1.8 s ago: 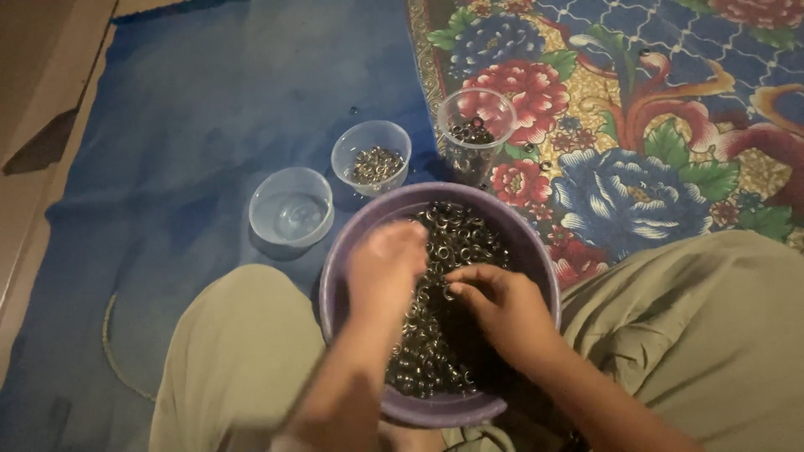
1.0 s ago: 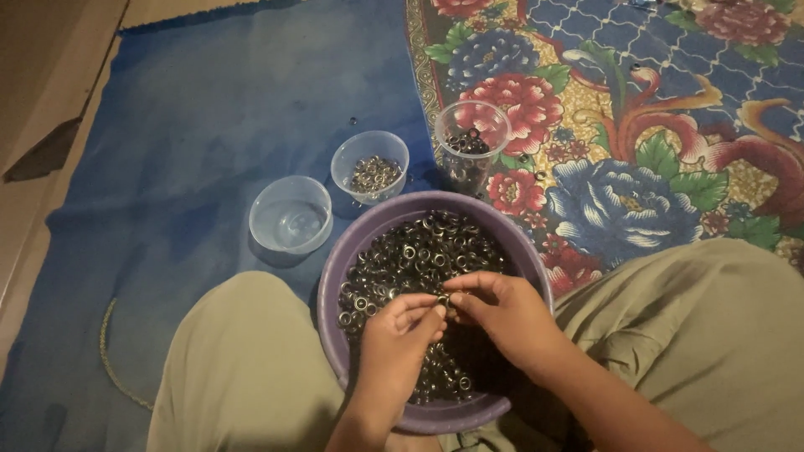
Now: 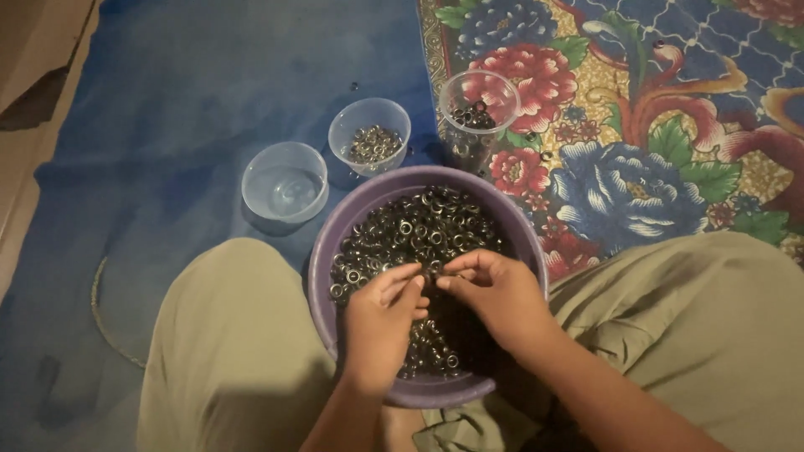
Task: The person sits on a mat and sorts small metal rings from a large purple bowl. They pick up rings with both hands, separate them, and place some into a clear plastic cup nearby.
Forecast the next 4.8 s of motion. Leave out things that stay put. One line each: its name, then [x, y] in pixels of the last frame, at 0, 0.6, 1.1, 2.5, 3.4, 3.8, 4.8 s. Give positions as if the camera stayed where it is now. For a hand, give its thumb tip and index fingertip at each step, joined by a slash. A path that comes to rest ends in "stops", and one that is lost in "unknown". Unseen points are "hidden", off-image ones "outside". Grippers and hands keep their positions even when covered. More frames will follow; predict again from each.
left hand: [419, 287]/[420, 268] [423, 288]/[423, 278] [410, 284]/[415, 272] [381, 220]/[381, 225] [395, 275]/[390, 256] [410, 284]/[406, 263] [415, 308]/[417, 293]
right hand: [447, 287]/[448, 277] [450, 279]/[447, 273] [449, 287]/[448, 282] [412, 396]/[419, 347] [421, 402]/[415, 369] [430, 398]/[426, 364] [451, 308]/[444, 300]

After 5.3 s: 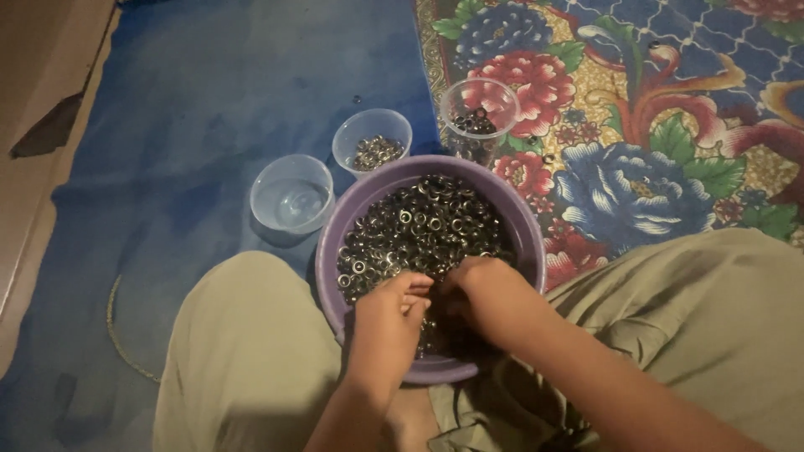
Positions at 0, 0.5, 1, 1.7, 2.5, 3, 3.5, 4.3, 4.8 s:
small metal ring: hidden [438, 279] [441, 276] [437, 280] [443, 268] [447, 252] [453, 252] hidden hidden
left hand: [419, 310]/[431, 284] [436, 298]/[434, 279] [438, 290]/[436, 281] [432, 293]/[431, 281] [362, 156]/[353, 155] [441, 253]/[444, 249] [432, 262]/[431, 253] [421, 279]/[423, 273] [438, 319]/[437, 288]
right hand: [458, 312]/[447, 301] [455, 288]/[444, 279] [450, 283]/[440, 276] [454, 290]/[445, 283] [452, 280]/[450, 269] [453, 262]/[455, 252] [467, 253]/[461, 252] [454, 295]/[451, 284] [473, 276]/[460, 260]

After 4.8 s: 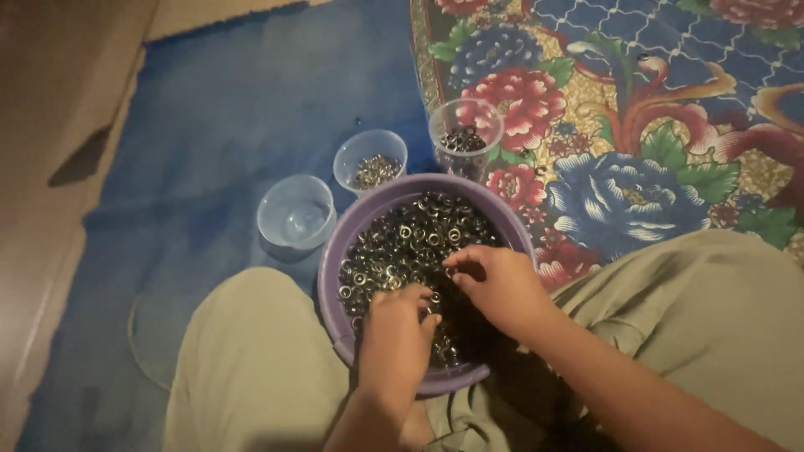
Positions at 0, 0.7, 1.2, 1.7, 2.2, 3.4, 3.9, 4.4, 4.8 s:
small metal ring: [450, 270] [460, 266] [464, 266] [462, 259] [457, 255] [453, 269] [442, 274] stops
left hand: [430, 324]/[429, 295] [453, 301]/[449, 283] [468, 277]/[462, 270] [472, 281]/[462, 272] [472, 287]/[455, 273] [452, 281]/[445, 275] [442, 285]/[441, 283] [435, 291]/[434, 280] [406, 264]/[405, 262]
right hand: [464, 282]/[452, 267] [476, 273]/[471, 266] [477, 268]/[469, 262] [471, 263]/[465, 256] [462, 261]/[460, 250] [463, 276]/[460, 265] [450, 279]/[448, 271] [447, 282]/[442, 273] [444, 287]/[443, 270]

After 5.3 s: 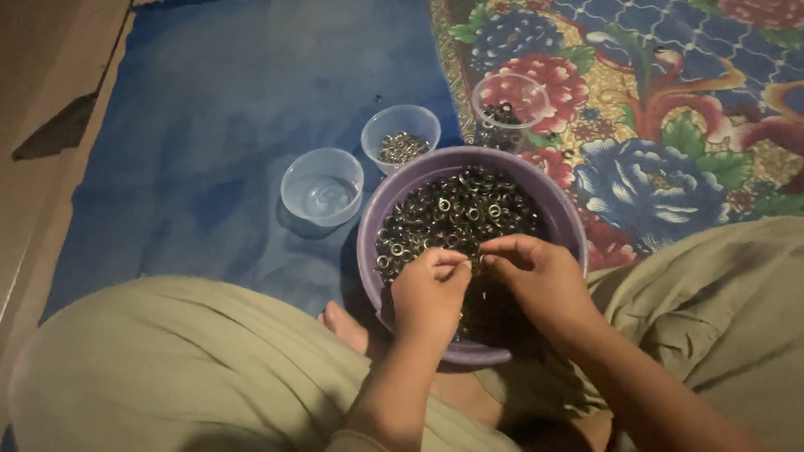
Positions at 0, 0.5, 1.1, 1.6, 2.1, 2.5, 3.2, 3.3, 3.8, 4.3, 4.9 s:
left hand: [462, 269]/[463, 264] [468, 275]/[462, 262] [469, 269]/[470, 263] [472, 269]/[473, 261] [466, 299]/[461, 262] [461, 288]/[463, 279] [476, 295]/[466, 283] [476, 293]/[467, 282] [476, 286]/[468, 267] [466, 267]/[474, 259] [462, 278]/[457, 253]
right hand: [488, 269]/[484, 254] [491, 277]/[484, 258] [488, 267]/[490, 260] [498, 265]/[490, 258] [559, 144]/[562, 119] [498, 287]/[490, 255] [487, 282]/[475, 275] [492, 277]/[479, 267] [481, 280]/[474, 267] [490, 278]/[487, 267] [516, 167]/[506, 174]

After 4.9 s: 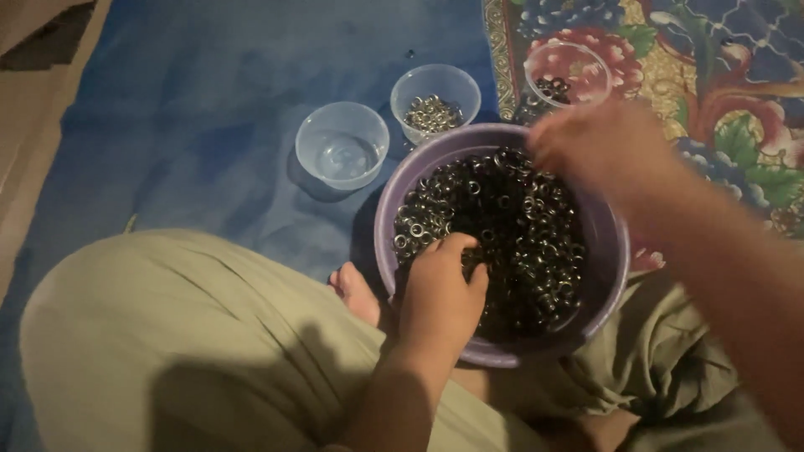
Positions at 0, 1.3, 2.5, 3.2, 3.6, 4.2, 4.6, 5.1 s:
left hand: [476, 272]/[474, 244] [481, 263]/[475, 224] [495, 276]/[484, 253] [487, 265]/[481, 255] [485, 278]/[473, 253] [482, 277]/[478, 259] [483, 287]/[481, 262] [491, 308]/[480, 265]
right hand: [548, 157]/[535, 163] [493, 259]/[476, 239] [495, 267]/[486, 232] [506, 257]/[501, 239] [505, 277]/[508, 250] [503, 289]/[498, 260] [510, 277]/[504, 263] [503, 276]/[494, 263]

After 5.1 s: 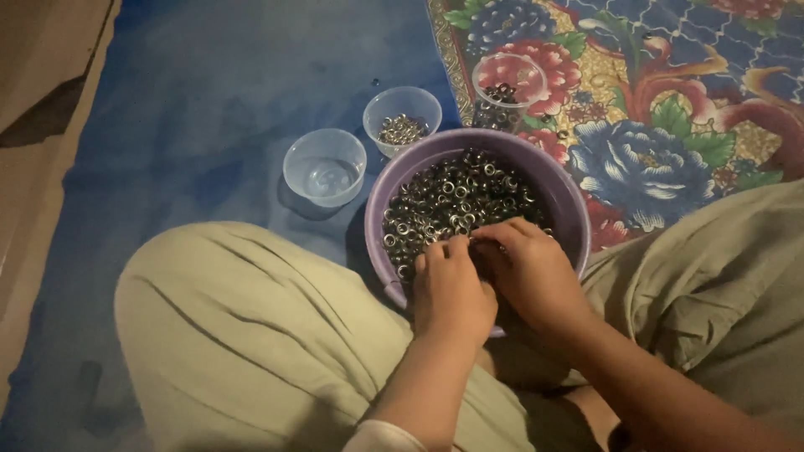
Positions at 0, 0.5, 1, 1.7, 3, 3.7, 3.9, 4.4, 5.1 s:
small metal ring: hidden hidden [478, 242] [485, 236] [494, 249] [489, 252] [495, 246] [484, 248] [494, 245]
left hand: [477, 282]/[463, 248] [481, 281]/[464, 247] [477, 261]/[475, 252] [484, 253]/[480, 241] [457, 267]/[452, 254] [489, 269]/[483, 258] [494, 261]/[488, 259] [482, 262]/[476, 256] [462, 243]/[459, 238]
right hand: [483, 252]/[474, 241] [476, 258]/[471, 242] [486, 252]/[481, 241] [492, 243]/[488, 222] [498, 247]/[504, 224] [493, 250]/[498, 232] [498, 253]/[498, 235] [494, 252]/[496, 235] [499, 252]/[510, 235]

